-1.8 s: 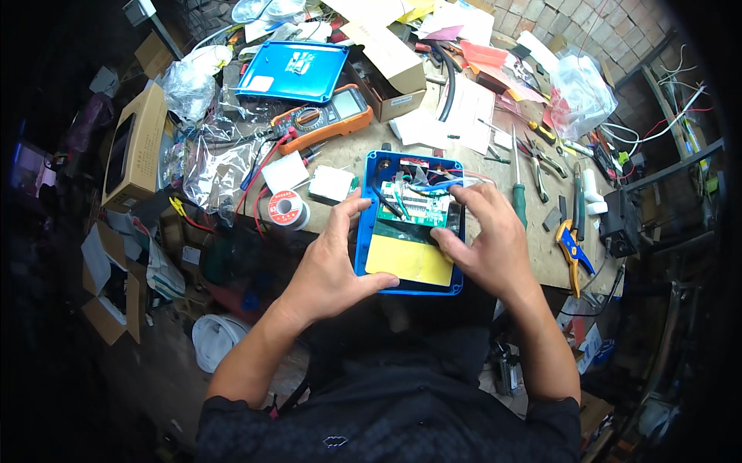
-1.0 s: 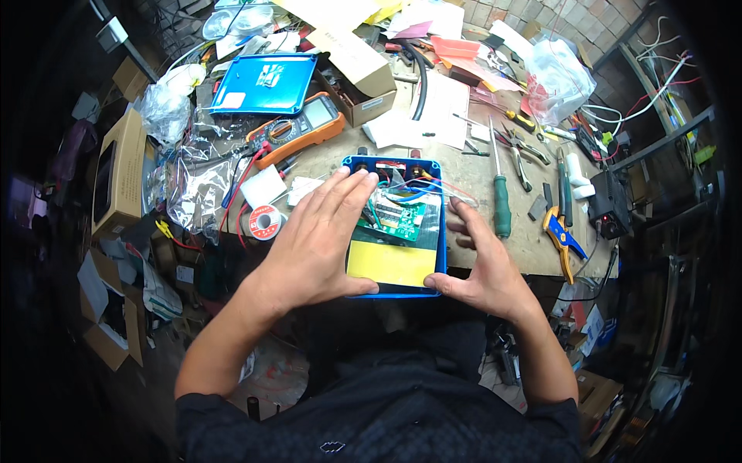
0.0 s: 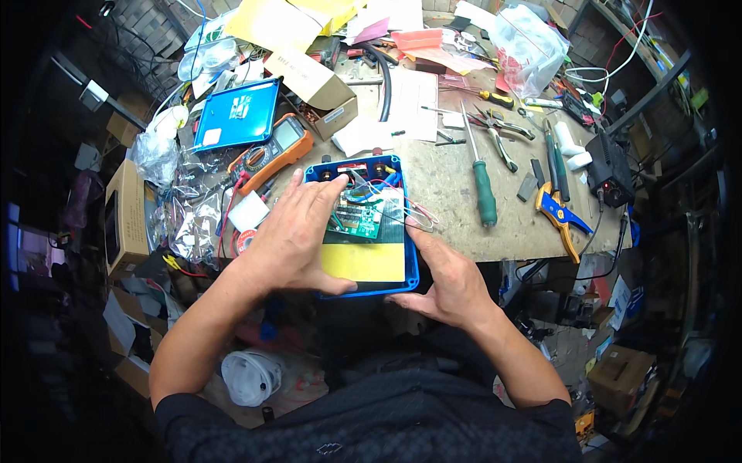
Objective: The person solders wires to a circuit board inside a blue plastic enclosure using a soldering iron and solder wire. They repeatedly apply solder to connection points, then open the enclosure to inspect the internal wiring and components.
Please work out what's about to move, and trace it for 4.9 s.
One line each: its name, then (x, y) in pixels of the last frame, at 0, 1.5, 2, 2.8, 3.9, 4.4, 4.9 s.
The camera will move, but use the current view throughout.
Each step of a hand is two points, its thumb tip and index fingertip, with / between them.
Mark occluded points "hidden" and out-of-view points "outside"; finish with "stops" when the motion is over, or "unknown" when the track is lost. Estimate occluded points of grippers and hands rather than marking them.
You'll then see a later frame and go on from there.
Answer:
blue plastic enclosure base: (361, 227) (366, 224) (355, 220) (359, 222) (355, 219) (347, 214) (353, 210)
green and yellow battery pack: (361, 240) (368, 232) (357, 233) (361, 232) (358, 229) (350, 223) (357, 220)
green circuit board with wires: (356, 218) (366, 208) (355, 215) (351, 216) (347, 212) (337, 201) (346, 198)
left hand: (347, 281)/(345, 178) (354, 275)/(346, 167) (345, 277)/(360, 170) (354, 277)/(348, 162) (346, 272)/(353, 166) (333, 253)/(274, 180) (330, 246)/(312, 216)
right hand: (392, 302)/(411, 224) (404, 287)/(417, 240) (391, 289)/(407, 242) (395, 290)/(409, 242) (397, 285)/(397, 229) (400, 279)/(391, 230) (396, 238)/(413, 203)

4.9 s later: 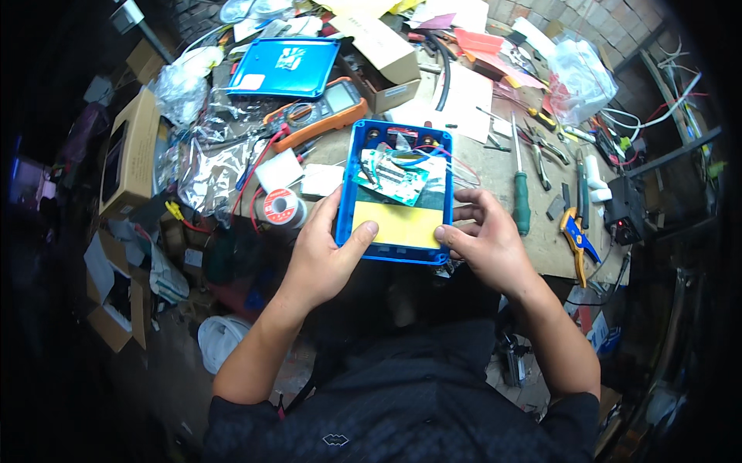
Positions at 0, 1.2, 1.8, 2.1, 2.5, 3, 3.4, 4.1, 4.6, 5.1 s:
green circuit board with wires: (392, 177) (394, 181) (390, 170) (392, 176) (394, 175) (394, 172) (390, 165) (385, 155) (386, 157) (387, 167)
left hand: (368, 223)/(348, 189) (375, 233)/(357, 186) (369, 224)/(337, 186) (365, 236)/(334, 195) (374, 219)/(349, 179) (389, 222)/(353, 174) (387, 217)/(350, 166) (353, 171)/(348, 164) (354, 171)/(349, 166) (357, 180)/(351, 175)
right hand: (437, 229)/(453, 197) (428, 198)/(431, 196) (452, 206)/(459, 193) (426, 218)/(444, 186) (410, 204)/(431, 163) (418, 196)/(432, 157) (415, 182)/(423, 161) (414, 144)/(430, 166) (416, 153)/(423, 157) (417, 170)/(425, 162)

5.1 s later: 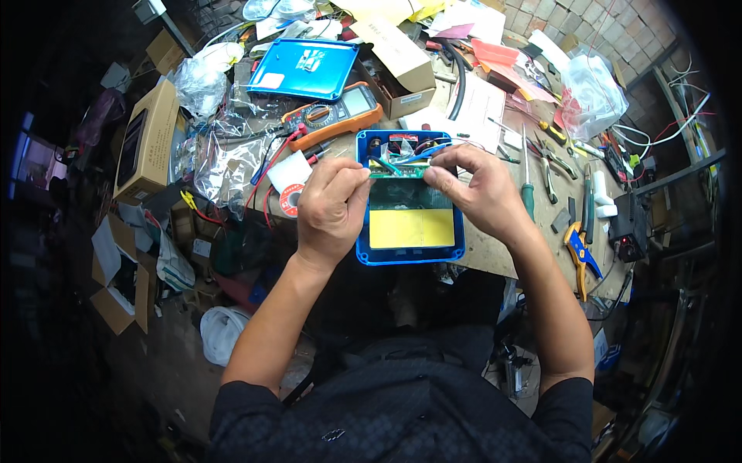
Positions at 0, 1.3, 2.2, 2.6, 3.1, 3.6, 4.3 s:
left hand: (369, 182)/(364, 177) (380, 210)/(367, 180) (382, 216)/(369, 186) stops
right hand: (428, 177)/(435, 169) (426, 198)/(432, 168) (424, 196)/(434, 169) (427, 198)/(436, 162) (421, 184)/(438, 162) (424, 197)/(439, 162) (423, 193)/(435, 166)

